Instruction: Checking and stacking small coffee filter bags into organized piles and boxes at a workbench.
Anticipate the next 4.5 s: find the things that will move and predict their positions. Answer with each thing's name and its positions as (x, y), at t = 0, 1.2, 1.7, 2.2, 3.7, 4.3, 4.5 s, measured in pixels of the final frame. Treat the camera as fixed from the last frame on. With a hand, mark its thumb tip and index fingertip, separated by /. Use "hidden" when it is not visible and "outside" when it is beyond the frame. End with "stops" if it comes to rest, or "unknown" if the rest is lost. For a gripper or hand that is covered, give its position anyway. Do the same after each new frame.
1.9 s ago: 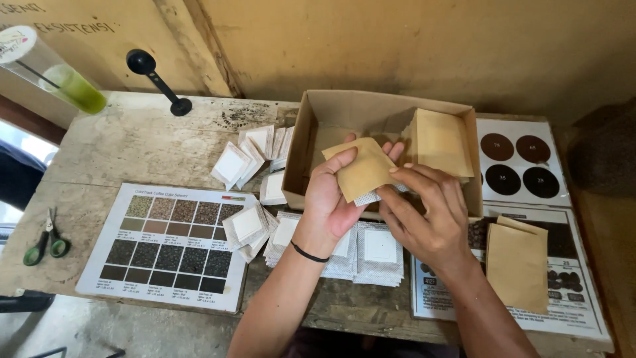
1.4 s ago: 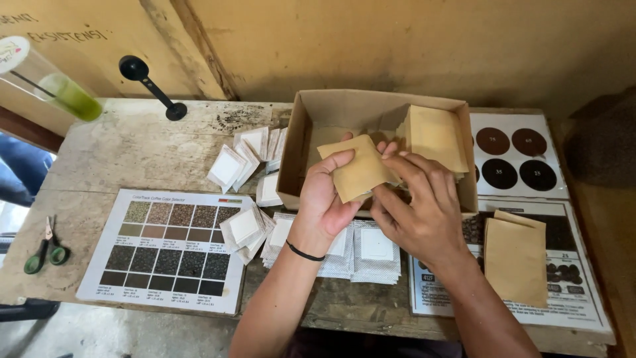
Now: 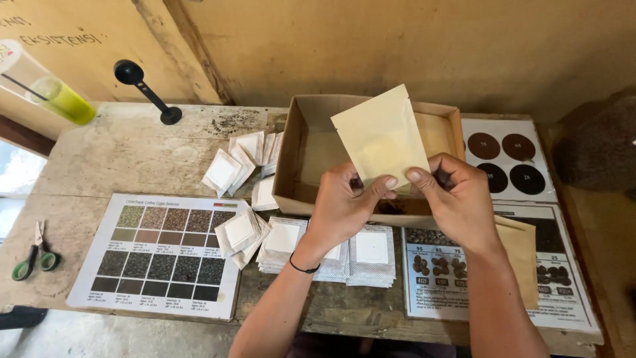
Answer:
kraft paper pouch: (383, 139) (383, 155) (370, 153) (371, 153) (425, 144) (429, 143) (432, 144)
left hand: (395, 179)/(394, 179) (383, 158)/(384, 166) (361, 144)/(364, 155) (362, 147)/(366, 157) (430, 148)/(410, 123) (431, 143)/(413, 132) (445, 148)/(426, 134)
right hand: (412, 168)/(412, 181) (411, 166)/(407, 172) (407, 172)/(405, 185) (414, 166)/(412, 179) (474, 148)/(478, 135) (450, 163)/(440, 161) (450, 158)/(440, 158)

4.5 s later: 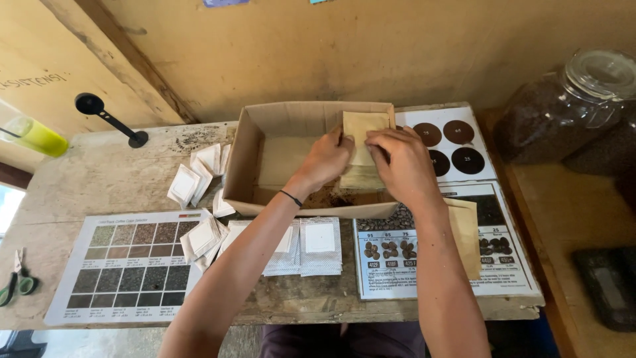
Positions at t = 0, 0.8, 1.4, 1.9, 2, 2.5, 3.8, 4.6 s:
kraft paper pouch: (465, 241) (465, 241) (465, 241) (448, 237) (449, 237) (449, 238) (346, 212) (335, 219)
left hand: (357, 137)/(350, 128) (347, 137)/(342, 126) (391, 271)/(415, 265) (411, 265)/(427, 257) (410, 265)/(425, 257) (409, 264)/(424, 257) (315, 241)/(318, 246) (340, 244)/(338, 232)
right hand: (371, 146)/(363, 147) (383, 130)/(383, 125) (442, 265)/(440, 234) (444, 276)/(449, 246) (441, 283)/(450, 245) (447, 269)/(444, 251) (346, 241)/(338, 238) (356, 232)/(349, 216)

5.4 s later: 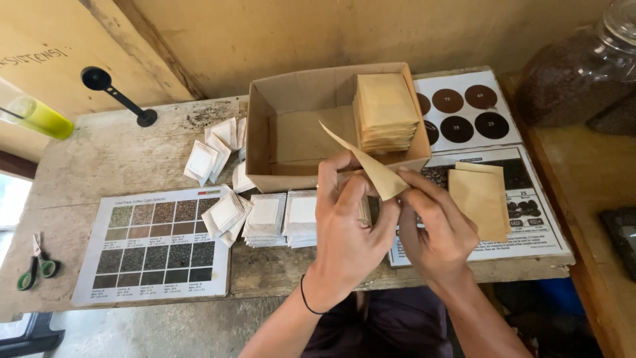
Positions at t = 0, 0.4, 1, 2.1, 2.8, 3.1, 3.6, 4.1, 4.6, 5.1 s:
kraft paper pouch: (370, 167) (380, 149) (377, 164) (381, 170) (347, 158) (339, 158) (340, 154) (335, 146) (322, 135) (315, 136)
left hand: (384, 192)/(377, 198) (378, 180)/(369, 176) (332, 166)/(333, 174) (332, 164)/(334, 168) (320, 124)/(327, 118) (322, 131)/(325, 118) (319, 122)/(334, 115) (334, 118)/(346, 115) (315, 108)/(319, 112) (308, 110)/(311, 110)
right hand: (411, 187)/(398, 196) (414, 174)/(409, 173) (410, 180)/(406, 178) (422, 180)/(422, 173) (356, 193)/(356, 187) (346, 202)/(341, 191) (343, 200)/(336, 186) (338, 192)/(328, 171) (369, 200)/(357, 197) (334, 210)/(366, 190)

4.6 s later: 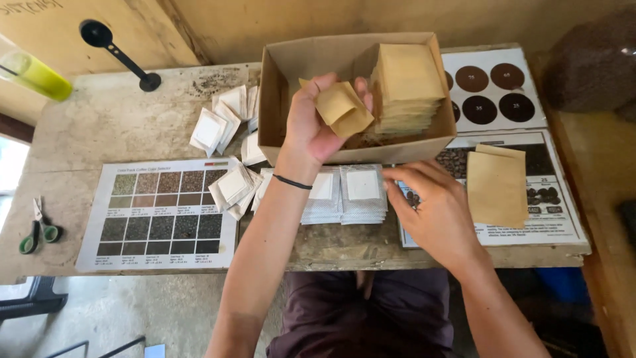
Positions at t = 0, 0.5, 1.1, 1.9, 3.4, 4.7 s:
kraft paper pouch: (341, 107) (332, 108) (333, 108) (331, 88) (331, 74) (335, 73)
white coffee filter bag: (363, 187) (359, 185) (359, 184) (391, 174) (373, 129) (375, 134)
left hand: (337, 77)/(339, 82) (328, 78)/(330, 80) (328, 77)/(332, 79) (322, 58)/(330, 64) (325, 47)/(306, 20) (325, 52)/(304, 16)
right hand: (393, 178)/(380, 174) (350, 188)/(384, 169) (352, 191)/(380, 172) (392, 168)/(382, 158) (373, 97)/(354, 109) (382, 97)/(367, 113)

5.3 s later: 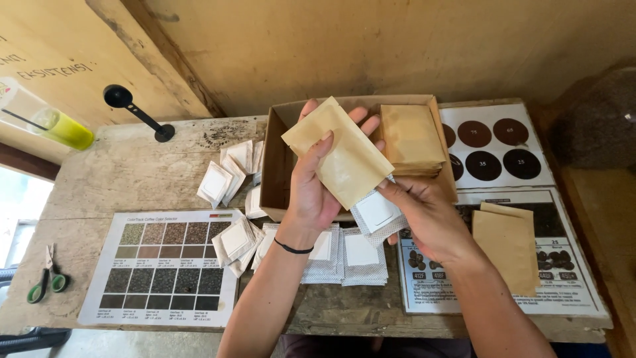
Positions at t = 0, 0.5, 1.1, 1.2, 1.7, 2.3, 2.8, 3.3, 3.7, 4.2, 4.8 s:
kraft paper pouch: (338, 153) (338, 152) (340, 155) (340, 155) (335, 151) (336, 153) (332, 149) (342, 142) (371, 150) stops
white coffee filter bag: (377, 210) (375, 209) (374, 213) (373, 215) (372, 210) (372, 206) (373, 198) (395, 177) (436, 145) stops
left hand: (330, 136)/(312, 100) (330, 136)/(314, 99) (335, 137)/(319, 100) (335, 138)/(321, 100) (321, 134)/(313, 95) (324, 135)/(317, 97) (316, 132)/(306, 98) (331, 133)/(310, 89) (360, 151)/(355, 134) (346, 144)/(351, 137) (347, 140)/(353, 131)
right hand: (381, 180)/(367, 192) (377, 184)/(364, 197) (379, 191)/(365, 200) (375, 193)/(360, 202) (372, 206)/(370, 197) (366, 201)/(365, 193) (373, 200)/(374, 190) (392, 180)/(394, 164) (431, 150)/(445, 139) (425, 152)/(431, 144) (430, 152)/(432, 145)

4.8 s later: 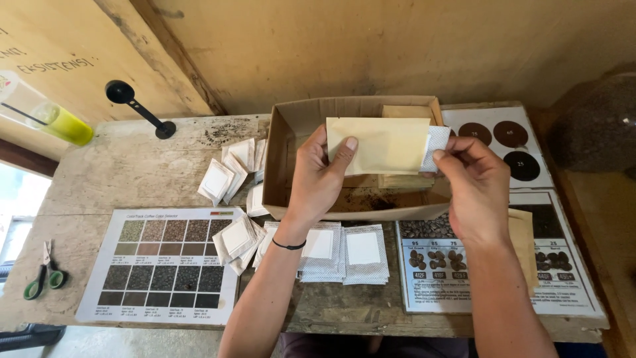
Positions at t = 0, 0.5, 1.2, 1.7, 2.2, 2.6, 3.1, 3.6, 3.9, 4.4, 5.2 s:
kraft paper pouch: (378, 145) (373, 144) (368, 143) (370, 144) (375, 145) (374, 145) (378, 145) (366, 151) (369, 153) stops
left hand: (351, 138)/(357, 130) (348, 136)/(353, 125) (345, 137)/(347, 134) (343, 139)/(350, 128) (348, 143)/(351, 130) (339, 135)/(343, 122) (339, 137)/(346, 131) (341, 133)/(346, 144) (344, 134)/(348, 146) (350, 135)/(355, 143) (348, 137)/(355, 141)
right hand: (433, 151)/(435, 144) (448, 148)/(451, 144) (443, 138)/(450, 142) (446, 141)/(453, 143) (432, 151)/(431, 148) (430, 151)/(429, 149) (434, 150)/(431, 149) (425, 156)/(427, 156) (425, 155)/(427, 157) (418, 157)/(421, 160) (405, 166)/(415, 157)

